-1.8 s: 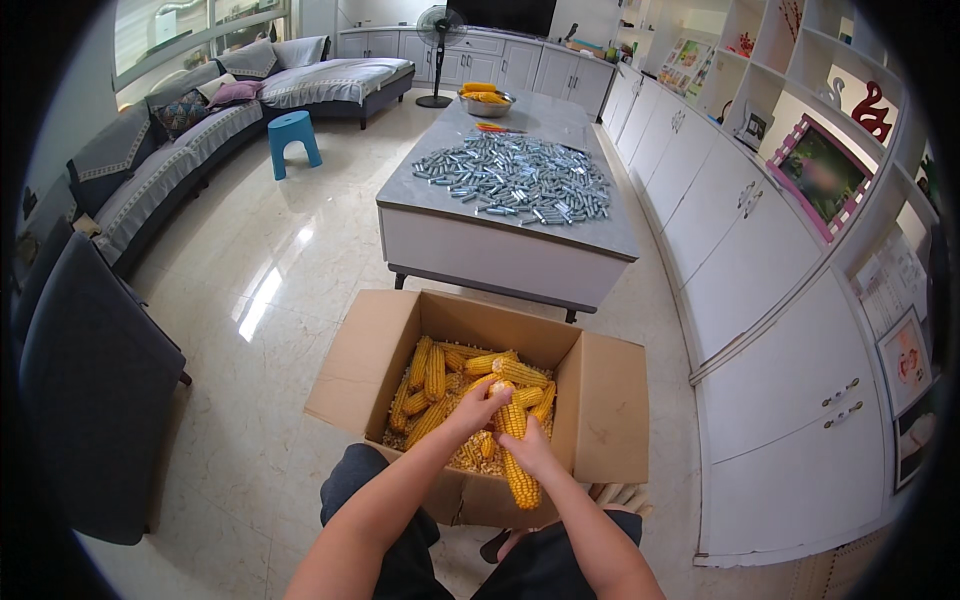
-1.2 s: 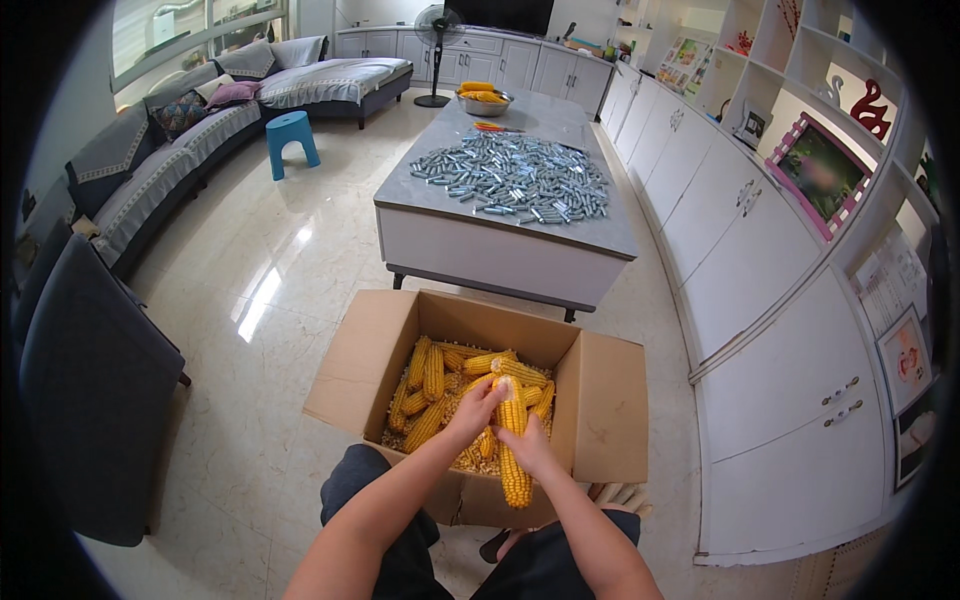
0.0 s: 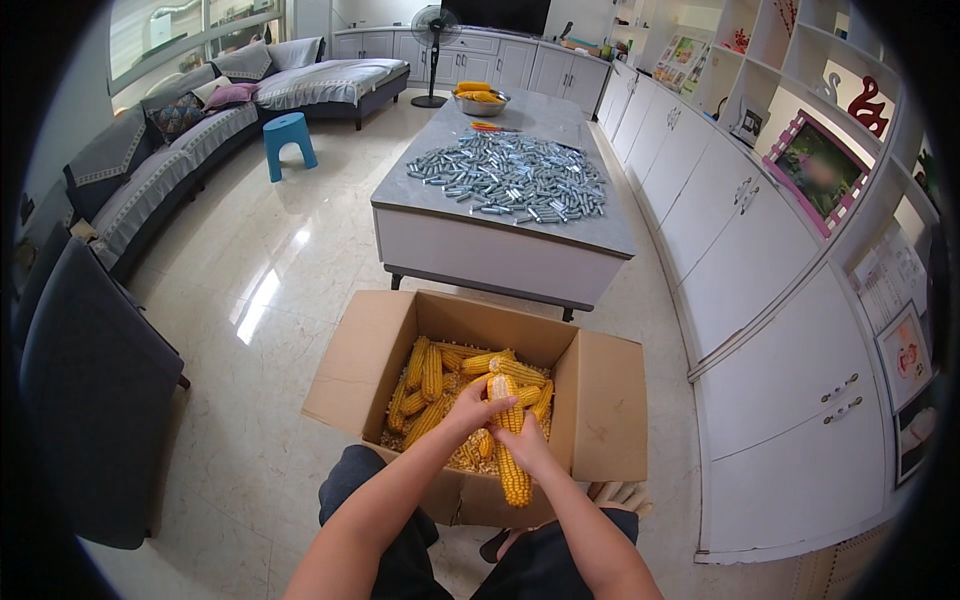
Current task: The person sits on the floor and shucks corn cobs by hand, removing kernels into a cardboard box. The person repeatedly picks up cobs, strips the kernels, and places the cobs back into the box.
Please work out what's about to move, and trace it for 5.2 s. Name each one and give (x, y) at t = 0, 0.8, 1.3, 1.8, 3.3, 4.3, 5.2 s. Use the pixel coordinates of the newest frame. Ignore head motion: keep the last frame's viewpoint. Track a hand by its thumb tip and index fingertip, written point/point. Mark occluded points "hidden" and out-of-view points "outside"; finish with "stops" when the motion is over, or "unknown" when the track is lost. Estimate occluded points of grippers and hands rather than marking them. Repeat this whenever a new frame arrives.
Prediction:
left hand: (512, 393)/(509, 385) (506, 392)/(504, 384) (501, 390)/(505, 381) (500, 385)/(499, 376) (501, 389)/(506, 384) (493, 379)/(492, 373) (522, 437)/(518, 425)
right hand: (494, 427)/(512, 414) (492, 428)/(507, 413) (499, 423)/(503, 411) (496, 422)/(499, 411) (495, 425)/(498, 412) (502, 422)/(534, 404) (545, 383)/(546, 370)

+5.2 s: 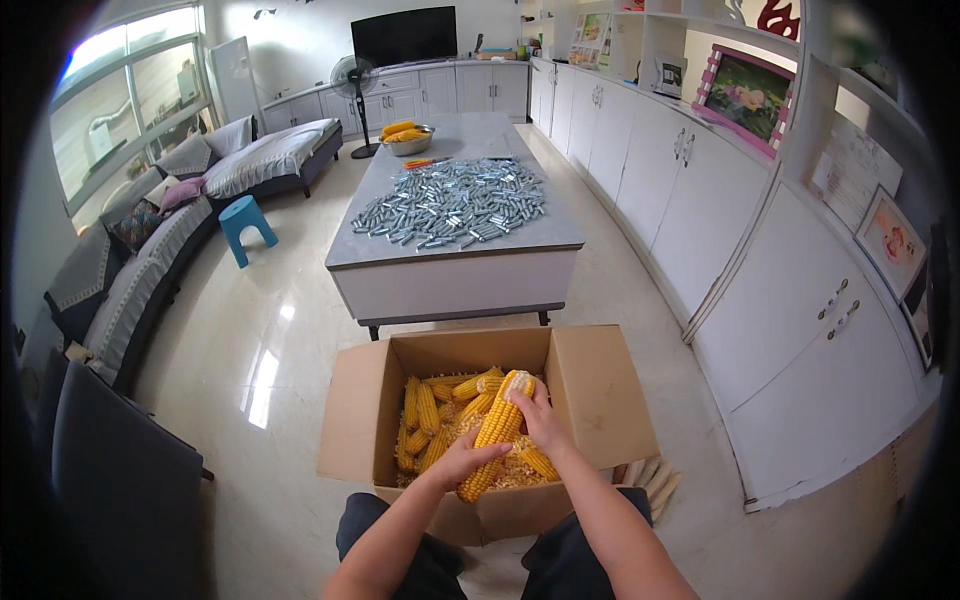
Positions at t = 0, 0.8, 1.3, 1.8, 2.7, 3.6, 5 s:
left hand: (507, 446)/(505, 436) (504, 446)/(497, 439) (507, 446)/(497, 436) (507, 448)/(496, 434) (505, 448)/(490, 436) stops
right hand: (517, 391)/(517, 378) (507, 395)/(507, 385) (507, 395)/(506, 383) (504, 399)/(500, 391) (507, 401)/(500, 407) (498, 397)/(499, 395) (502, 394)/(500, 397)

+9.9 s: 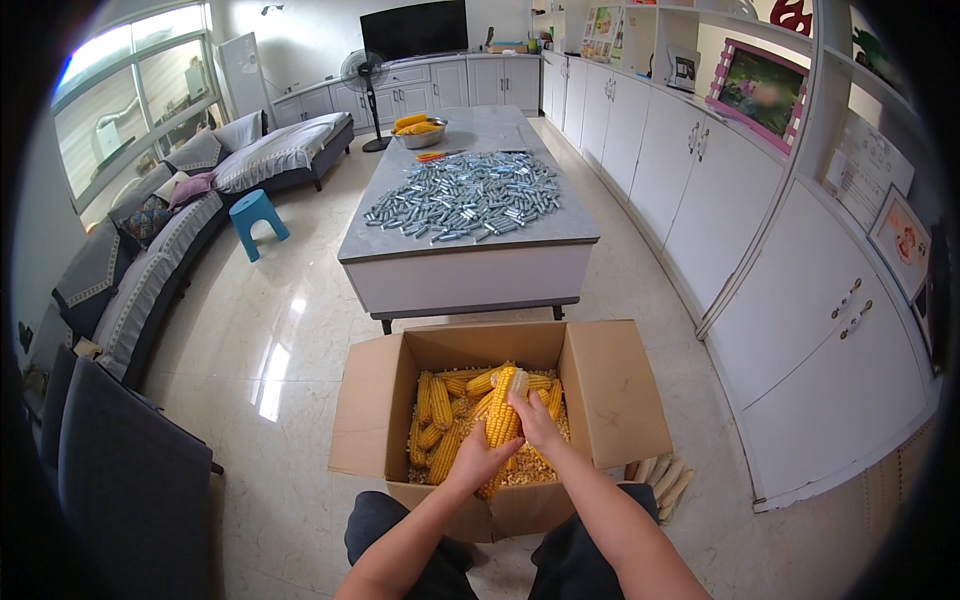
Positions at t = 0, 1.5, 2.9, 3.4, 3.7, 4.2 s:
left hand: (518, 441)/(498, 428) (520, 435)/(511, 426) (479, 393)/(490, 393) (488, 398)/(495, 396) (483, 400)/(496, 404) (485, 400)/(487, 402)
right hand: (511, 396)/(511, 390) (518, 386)/(518, 384) (493, 436)/(499, 417) (495, 435)/(503, 419) (491, 440)/(503, 426) (489, 444)/(507, 428)

